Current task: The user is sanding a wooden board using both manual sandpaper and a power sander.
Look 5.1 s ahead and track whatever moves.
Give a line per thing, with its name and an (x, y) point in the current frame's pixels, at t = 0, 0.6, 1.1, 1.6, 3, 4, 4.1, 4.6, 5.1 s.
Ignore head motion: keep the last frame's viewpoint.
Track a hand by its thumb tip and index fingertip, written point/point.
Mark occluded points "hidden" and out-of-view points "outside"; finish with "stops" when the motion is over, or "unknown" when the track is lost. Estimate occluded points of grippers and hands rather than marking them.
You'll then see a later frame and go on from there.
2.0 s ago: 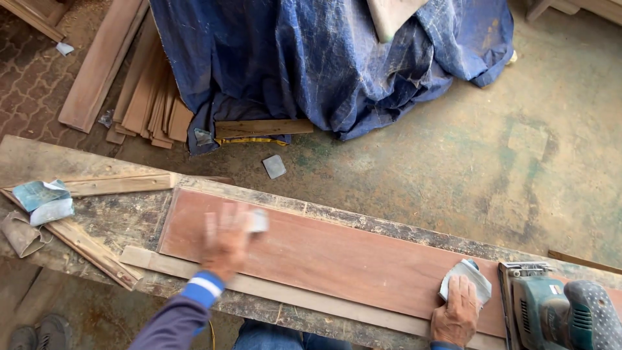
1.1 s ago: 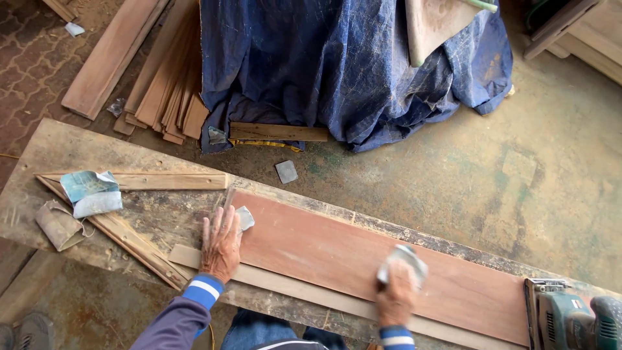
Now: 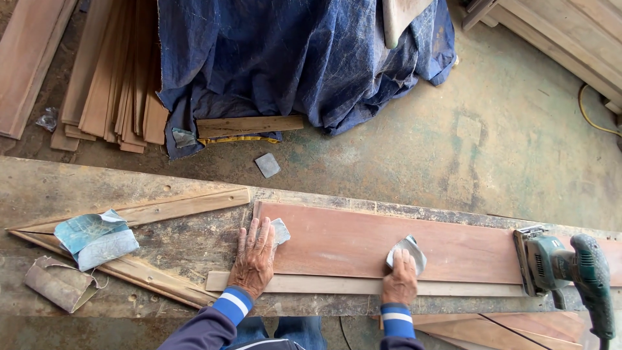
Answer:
larger folded gray and teal sandpaper: (406, 256) (392, 257) (377, 265) (376, 269) (394, 264) (387, 276) (382, 275) (422, 276) (383, 261)
right hand: (343, 258)/(346, 243) (376, 263)/(384, 253) (366, 280)/(369, 264) (368, 284)/(367, 265) (379, 276)/(386, 263) (381, 291)/(378, 275) (373, 288)/(374, 273) (410, 282)/(414, 275) (368, 272)/(371, 255)

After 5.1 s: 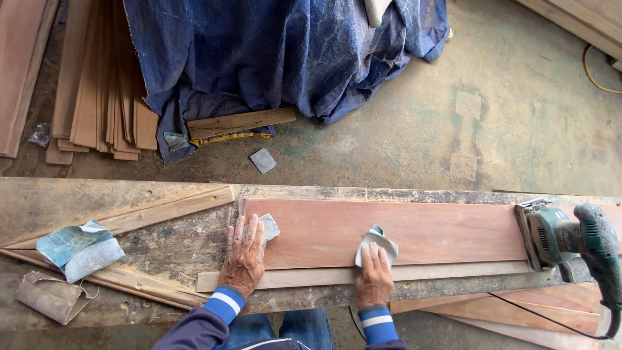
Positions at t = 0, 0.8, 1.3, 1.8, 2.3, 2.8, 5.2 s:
small folded gray sandpaper: (268, 227) (336, 256) (373, 262) (266, 230) (262, 232) (262, 232) (326, 227)
larger folded gray and teal sandpaper: (376, 248) (396, 254) (419, 250) (308, 231) (300, 231) (298, 231) (444, 226)
left hand: (260, 247)/(259, 221) (311, 261)/(332, 242) (360, 277)/(367, 252) (270, 245)/(253, 230) (268, 248)/(250, 232) (267, 248)/(249, 233) (340, 239)/(319, 224)
right hand: (362, 260)/(364, 244) (395, 279)/(388, 253) (429, 273)/(412, 254) (328, 260)/(309, 249) (319, 256)/(297, 247) (316, 256)/(293, 247) (441, 243)/(437, 229)

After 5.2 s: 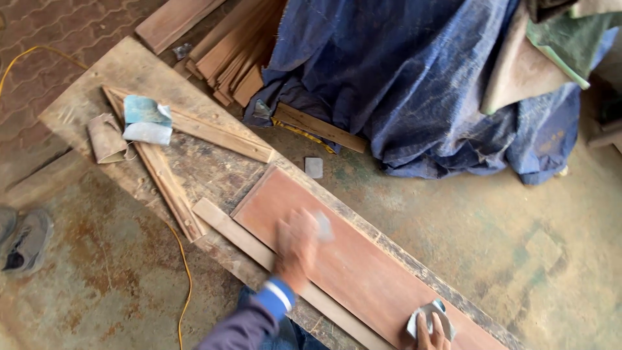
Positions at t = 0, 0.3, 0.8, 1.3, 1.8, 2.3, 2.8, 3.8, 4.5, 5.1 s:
small folded gray sandpaper: (320, 227) (384, 288) (406, 309) (400, 261) (518, 328) outside outside outside outside outside
larger folded gray and teal sandpaper: (431, 321) (412, 322) (413, 340) (415, 281) outside outside outside outside outside outside
teal power sander: (486, 295) (486, 295) (486, 295) outside outside outside outside outside outside outside
left hand: (324, 247)/(315, 221) (378, 308)/(382, 290) (405, 323)/(406, 319) (404, 278)/(411, 281) outside outside outside outside outside outside
right hand: (417, 335)/(421, 318) (413, 327)/(416, 320) outside outside outside outside outside outside outside outside

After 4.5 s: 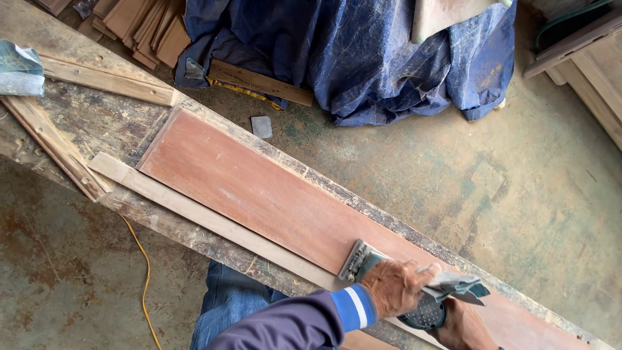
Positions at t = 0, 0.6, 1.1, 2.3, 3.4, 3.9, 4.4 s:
small folded gray sandpaper: (448, 285) (466, 291) (449, 266) (250, 157) (303, 170) (220, 103) (302, 176)
larger folded gray and teal sandpaper: (465, 292) (481, 298) (466, 272) (271, 168) (317, 175) (236, 110) (314, 182)
teal power sander: (408, 298) (419, 305) (406, 286) (228, 194) (278, 215) (204, 168) (279, 221)
left hand: (422, 289)/(436, 265) (434, 293)/(446, 270) (419, 275)/(433, 251) (227, 169)/(245, 147) (279, 175)/(290, 161) (209, 125)/(209, 97) (276, 183)/(285, 171)
right hand: (422, 322)/(428, 296) (433, 327)/(437, 300) (424, 309)/(425, 280) (247, 222)/(267, 207) (298, 247)/(309, 232) (229, 199)/(244, 184) (301, 254)/(311, 237)

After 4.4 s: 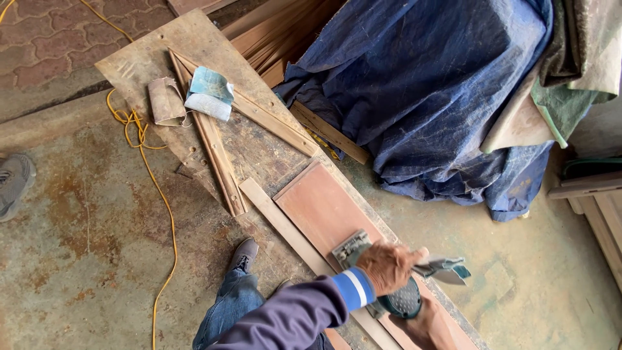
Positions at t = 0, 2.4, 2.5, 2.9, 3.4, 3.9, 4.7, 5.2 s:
small folded gray sandpaper: (436, 263) (531, 341) (518, 326) (459, 240) (379, 149) (372, 158) (492, 321) outside
larger folded gray and teal sandpaper: (449, 273) outside (531, 337) (468, 249) (390, 163) (382, 177) (500, 335) outside
teal power sander: (388, 284) outside (458, 334) (413, 269) (351, 195) (352, 208) (457, 344) outside
left hand: (411, 260)/(418, 252) (505, 339)/(509, 330) (494, 323)/(500, 314) (431, 240)/(435, 236) (363, 164)/(364, 151) (371, 177)/(359, 170) (477, 322)/(487, 313) outside

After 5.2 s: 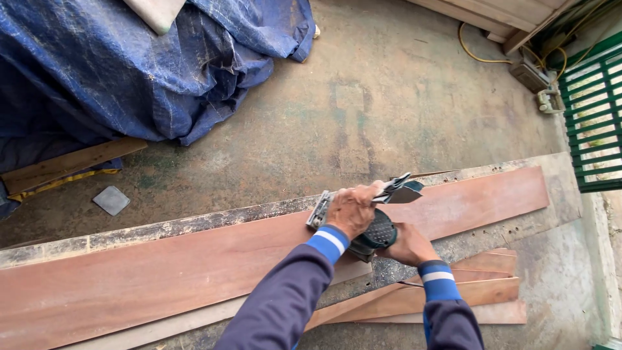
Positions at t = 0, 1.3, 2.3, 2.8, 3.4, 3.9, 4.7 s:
small folded gray sandpaper: (391, 187) (272, 204) outside outside outside (101, 242) (385, 222)
larger folded gray and teal sandpaper: (403, 193) (289, 208) outside outside outside (132, 245) (399, 228)
teal power sander: (363, 229) (264, 250) outside outside outside (112, 303) (357, 260)
left hand: (371, 196)/(375, 187) (260, 219)/(266, 202) outside outside outside (94, 259)/(95, 266) (368, 229)/(375, 217)
right hand: (377, 252)/(380, 236) (282, 274)/(291, 252) (41, 330)/(66, 295) outside outside (145, 318)/(156, 295) (368, 285)/(377, 266)

